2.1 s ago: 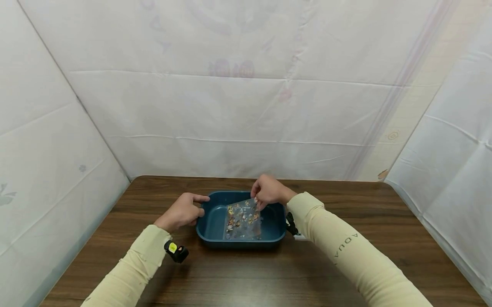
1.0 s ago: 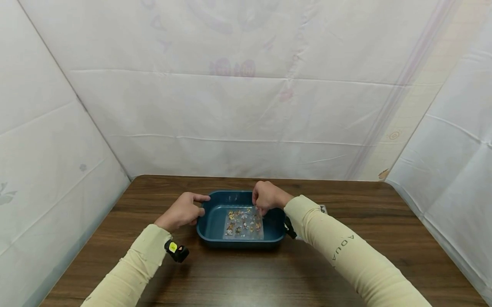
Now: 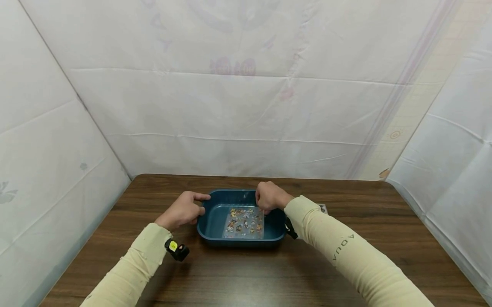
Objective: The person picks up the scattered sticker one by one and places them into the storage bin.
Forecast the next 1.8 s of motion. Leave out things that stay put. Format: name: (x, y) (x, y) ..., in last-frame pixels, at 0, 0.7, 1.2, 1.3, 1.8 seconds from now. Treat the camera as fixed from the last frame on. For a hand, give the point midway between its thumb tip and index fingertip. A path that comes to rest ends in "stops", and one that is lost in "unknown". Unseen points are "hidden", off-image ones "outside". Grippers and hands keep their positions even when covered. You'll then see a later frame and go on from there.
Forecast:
right hand: (255, 208) (259, 206) (257, 202) (257, 202) (260, 199)

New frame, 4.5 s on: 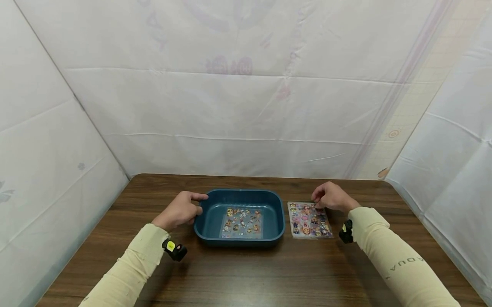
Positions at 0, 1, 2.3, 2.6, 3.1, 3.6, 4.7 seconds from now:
clear sticker sheet with yellow and pink cartoon figures: (309, 220) (310, 219) (308, 216) (309, 216) (310, 216) (311, 214) (305, 209)
right hand: (310, 205) (313, 208) (310, 198) (311, 197) (312, 198) (313, 196) (306, 191)

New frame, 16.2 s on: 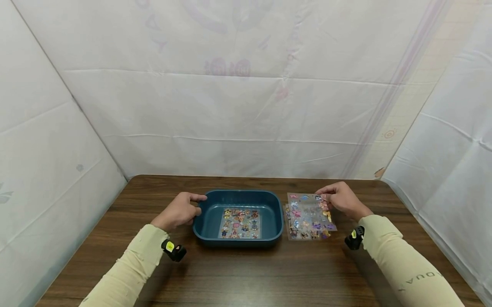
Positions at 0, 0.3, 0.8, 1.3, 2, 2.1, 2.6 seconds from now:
clear sticker sheet with purple, pink and blue figures: (311, 212) (310, 210) (305, 209) (299, 209) (287, 209) (285, 209) (274, 209)
right hand: (314, 195) (314, 194) (308, 193) (303, 192) (291, 191) (289, 191) (278, 191)

